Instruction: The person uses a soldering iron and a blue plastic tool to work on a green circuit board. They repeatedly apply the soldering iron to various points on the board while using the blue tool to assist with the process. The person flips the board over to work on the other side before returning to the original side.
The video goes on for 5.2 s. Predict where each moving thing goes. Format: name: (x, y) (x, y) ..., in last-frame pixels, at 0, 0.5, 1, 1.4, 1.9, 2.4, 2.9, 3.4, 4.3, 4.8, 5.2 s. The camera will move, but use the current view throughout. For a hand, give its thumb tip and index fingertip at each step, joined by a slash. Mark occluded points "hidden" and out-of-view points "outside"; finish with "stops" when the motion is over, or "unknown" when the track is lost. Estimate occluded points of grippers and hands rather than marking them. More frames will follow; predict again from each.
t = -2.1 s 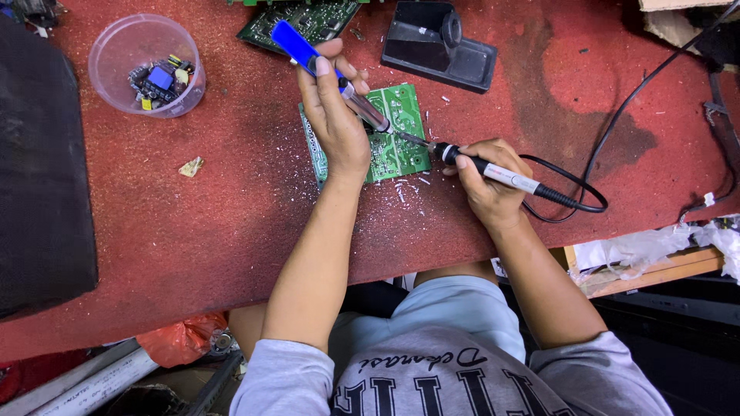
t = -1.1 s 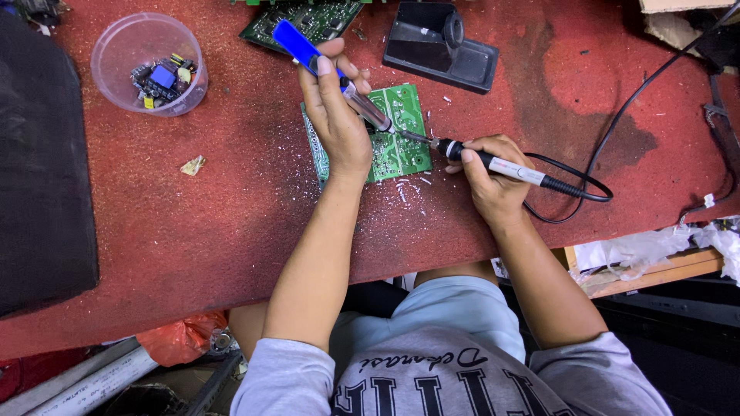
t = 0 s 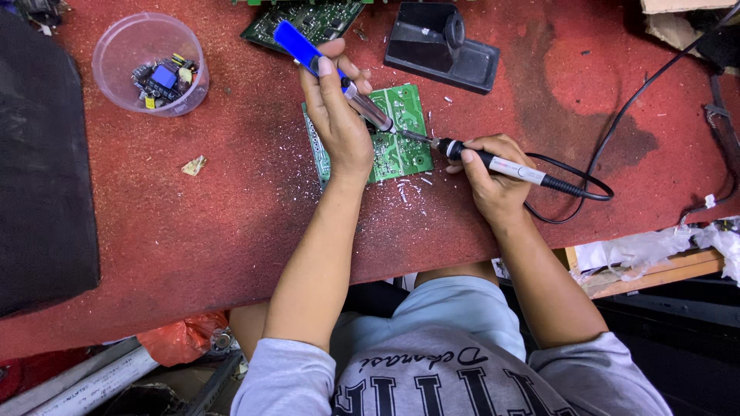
black and white soldering iron: (488, 161) (488, 161) (488, 161) (488, 161) (488, 162) (490, 162) (487, 163) (487, 166) (484, 170) (481, 172) (479, 174)
left hand: (321, 67)/(340, 49) (324, 67)/(342, 49) (328, 68)/(344, 48) (329, 69)/(345, 49) (329, 70)/(345, 48) (336, 71)/(350, 51) (330, 70)/(344, 49) stops
right hand: (462, 147)/(468, 145) (464, 147)/(469, 145) (463, 147)/(468, 144) (463, 148)/(469, 146) (462, 149)/(469, 146) (465, 148)/(470, 145) (463, 150)/(469, 147) (462, 154)/(468, 151) (462, 158)/(467, 154) (458, 162)/(464, 155) (456, 161)/(462, 157)

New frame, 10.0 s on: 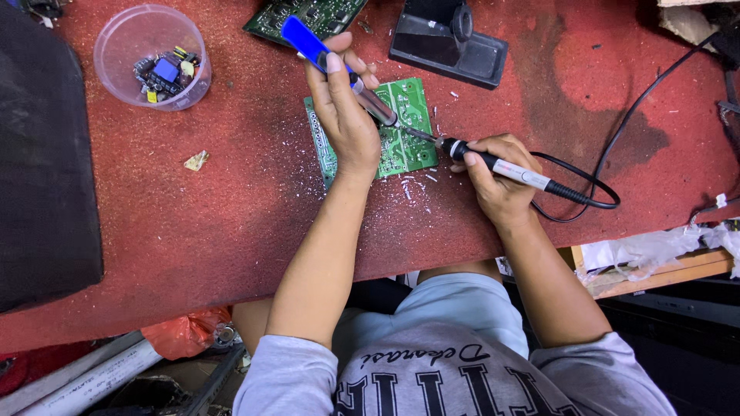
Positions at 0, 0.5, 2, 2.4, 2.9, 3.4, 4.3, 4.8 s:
blue and silver desoldering pump: (342, 73) (357, 76) (284, 83) (288, 76) (297, 71) (303, 73) stops
black and white soldering iron: (493, 163) (503, 161) (510, 152) (503, 103) (490, 121) (481, 126) (477, 135) (478, 135)
left hand: (330, 64)/(344, 41) (353, 66)/(363, 44) (247, 56)/(224, 20) (248, 49)/(257, 25) (259, 48)/(252, 19) (268, 50)/(264, 19) (275, 50)/(271, 21) (275, 49)/(271, 19)
right hand: (466, 152)/(473, 147) (478, 145)/(483, 143) (487, 140)/(492, 137) (486, 88)/(486, 95) (471, 107)/(473, 111) (460, 114)/(463, 117) (450, 120)/(452, 131) (452, 120)/(452, 132)

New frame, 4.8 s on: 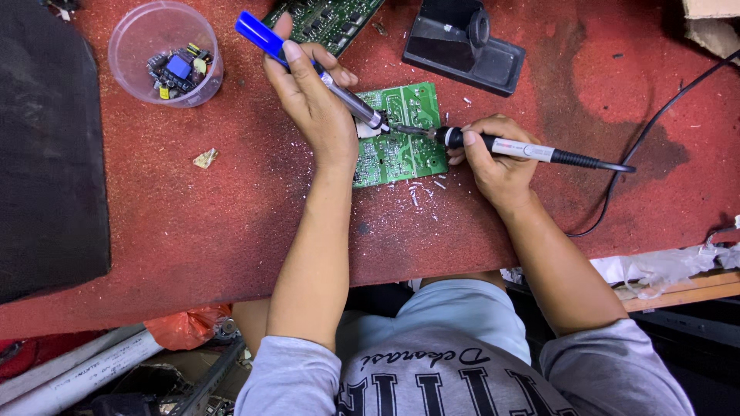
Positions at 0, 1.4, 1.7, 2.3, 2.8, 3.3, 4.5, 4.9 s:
blue and silver desoldering pump: (317, 74) (310, 72) (290, 74) (293, 79) (300, 84) (302, 78) (323, 77) (323, 77)
black and white soldering iron: (491, 144) (468, 181) (490, 157) (502, 110) (505, 111) (520, 123) (508, 133) (510, 133)
green circuit board with white chip: (383, 136) (383, 136) (383, 136) (383, 136) (384, 147) stops
left hand: (288, 51)/(285, 21) (284, 51)/(278, 23) (257, 58)/(244, 34) (257, 46)/(269, 29) (270, 47)/(292, 40) (265, 50)/(280, 29) (294, 60)/(294, 31) (295, 60)/(295, 30)
right hand: (465, 128)/(464, 140) (443, 165)/(448, 164) (465, 142)/(474, 132) (495, 100)/(484, 98) (500, 99)/(487, 101) (506, 105)/(507, 114) (487, 117)/(490, 123) (489, 116)/(492, 124)

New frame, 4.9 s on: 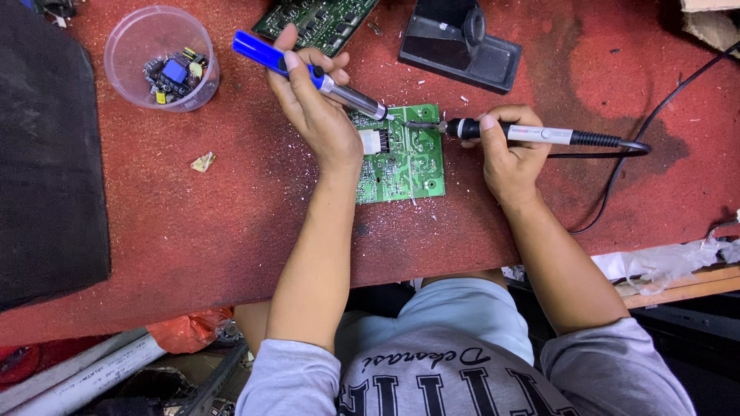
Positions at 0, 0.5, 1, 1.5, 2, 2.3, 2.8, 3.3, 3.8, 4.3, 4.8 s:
blue and silver desoldering pump: (317, 79) (319, 79) (320, 78) (320, 78) (319, 78) (319, 78) (314, 78) (236, 88) (220, 92) (200, 101) (191, 106)
black and white soldering iron: (506, 132) (501, 140) (505, 136) (504, 136) (501, 140) (500, 141) (499, 143) (450, 177) (424, 168) (447, 123) (436, 73)
green circuit board with white chip: (380, 154) (380, 154) (380, 154) (380, 154) (380, 154) (380, 154) (380, 154) (380, 154) (378, 151) (372, 123) (363, 102)
left hand: (289, 62)/(288, 33) (292, 61)/(292, 32) (292, 60)/(296, 31) (295, 59)/(299, 31) (293, 59)/(298, 31) (295, 59)/(298, 31) (287, 57)/(291, 30) (193, 81)/(186, 51) (176, 87)/(166, 58) (158, 107)/(133, 70) (168, 107)/(137, 71)
right hand: (485, 115)/(488, 123) (478, 124)/(483, 130) (484, 119)/(486, 127) (482, 119)/(484, 127) (478, 124)/(481, 130) (475, 126)/(480, 132) (473, 127)/(479, 133) (421, 176)/(424, 164) (394, 201)/(405, 162) (404, 137)/(431, 109) (381, 84)/(389, 54)

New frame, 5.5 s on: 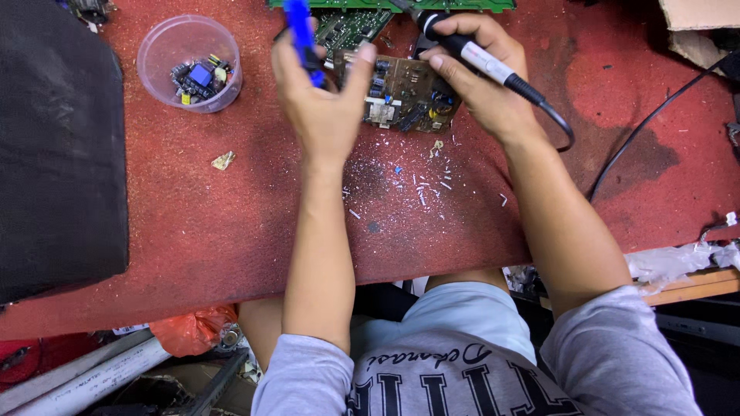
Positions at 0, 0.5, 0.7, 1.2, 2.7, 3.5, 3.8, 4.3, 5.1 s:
blue and silver desoldering pump: (308, 49) (334, 54) (333, 53) (242, 93) (274, 93) (313, 105) (316, 104) (318, 105) (326, 105)
black and white soldering iron: (472, 52) (468, 72) (466, 71) (453, 146) (497, 165) (476, 173) stops
green circuit board with white chip: (394, 92) (394, 98) (393, 98) (383, 133) (392, 114) stops
left hand: (367, 48)/(310, 24) (394, 72)/(326, 28) (388, 80)/(328, 28) (206, 59)/(229, 43) (224, 72)/(253, 52) (294, 83)/(311, 62) (299, 84)/(315, 65) (302, 83)/(318, 65) (312, 86)/(330, 70)
right hand: (430, 59)/(440, 30) (434, 75)/(445, 44) (433, 75)/(445, 45) (426, 142)/(432, 136) (475, 160)/(480, 152) (454, 169)/(454, 161) stops

